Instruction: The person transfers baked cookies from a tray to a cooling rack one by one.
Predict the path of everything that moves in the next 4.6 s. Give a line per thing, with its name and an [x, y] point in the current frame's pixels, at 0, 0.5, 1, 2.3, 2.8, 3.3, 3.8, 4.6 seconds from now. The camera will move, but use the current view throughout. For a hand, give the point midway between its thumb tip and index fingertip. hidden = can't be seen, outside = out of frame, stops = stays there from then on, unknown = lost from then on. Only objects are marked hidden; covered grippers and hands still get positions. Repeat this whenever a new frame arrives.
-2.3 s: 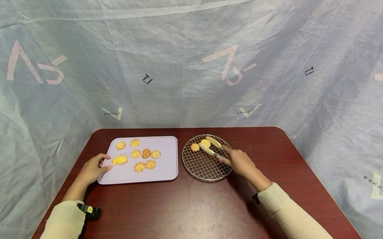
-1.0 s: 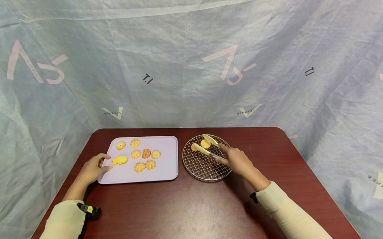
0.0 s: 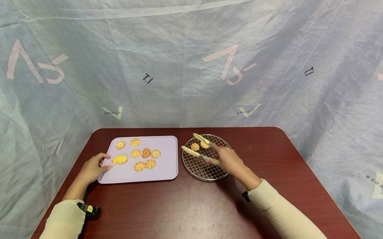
metal tongs with cream tips: [203, 149] [198, 150] [190, 151] [173, 156] [170, 155] stops
right hand: [209, 152] [203, 153] [195, 154] [178, 158] [175, 157] stops

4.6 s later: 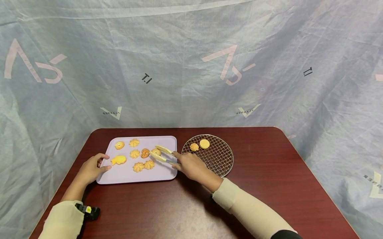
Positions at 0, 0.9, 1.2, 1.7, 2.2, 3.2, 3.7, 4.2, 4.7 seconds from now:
metal tongs with cream tips: [168, 158] [173, 159] [176, 159] [181, 160] [188, 159] [204, 162] [208, 164] stops
pale round cookie with dark center dot: [156, 153] [160, 154] [163, 153] [168, 154] [174, 153] [189, 154] [194, 157] stops
right hand: [173, 160] [177, 162] [180, 162] [185, 163] [192, 162] [209, 165] [213, 167] stops

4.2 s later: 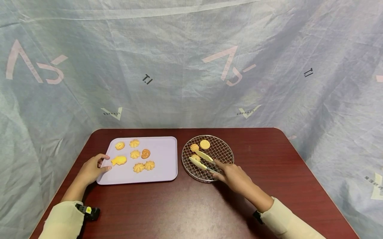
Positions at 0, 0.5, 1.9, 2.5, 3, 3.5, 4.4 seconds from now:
metal tongs with cream tips: [209, 165] [210, 165] [193, 167] [185, 168] [178, 168] [173, 169] [166, 168]
right hand: [215, 168] [215, 167] [199, 169] [190, 170] [182, 170] [177, 170] [170, 170]

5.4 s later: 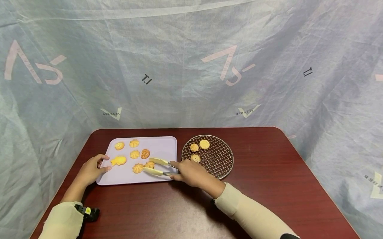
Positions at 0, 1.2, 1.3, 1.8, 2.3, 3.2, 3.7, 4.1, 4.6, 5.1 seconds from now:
metal tongs with cream tips: [166, 169] [172, 167] [173, 167] [179, 166] [184, 165] [201, 163] [214, 162] [220, 162] [223, 163] [225, 163]
golden flower-shaped cookie: [150, 165] [155, 162] [157, 162] [162, 161] [167, 159] [184, 155] [197, 152] [203, 152] [207, 154] [209, 156]
right hand: [170, 171] [177, 169] [178, 169] [183, 168] [189, 167] [206, 165] [218, 164] [225, 164] [227, 166] [229, 166]

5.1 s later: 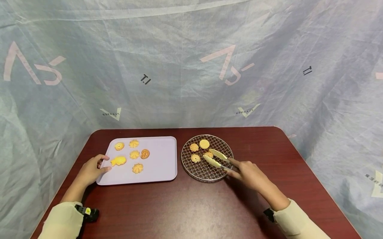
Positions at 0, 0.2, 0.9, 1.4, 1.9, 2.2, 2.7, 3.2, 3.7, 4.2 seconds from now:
metal tongs with cream tips: [224, 163] [225, 163] [225, 163] [224, 163] [218, 165] [215, 165] [210, 166] [201, 166] [189, 168] [183, 168]
right hand: [229, 166] [229, 166] [230, 165] [232, 165] [227, 168] [224, 167] [217, 167] [208, 166] [195, 168] [188, 169]

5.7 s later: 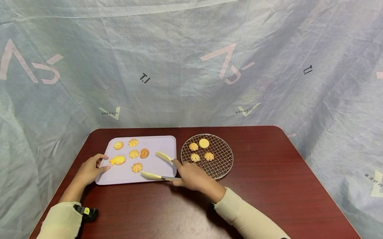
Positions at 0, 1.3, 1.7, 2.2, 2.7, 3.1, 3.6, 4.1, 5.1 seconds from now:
metal tongs with cream tips: [168, 170] [153, 174] [151, 174] [152, 173] [154, 173] [158, 172] [163, 172] [169, 171] [184, 172]
golden flower-shaped cookie: [137, 167] [137, 167] [136, 170] [136, 169] [139, 169] [142, 168] [146, 167] [152, 166] [167, 165]
right hand: [173, 171] [157, 174] [156, 176] [156, 174] [158, 174] [163, 174] [167, 173] [174, 174] [190, 175]

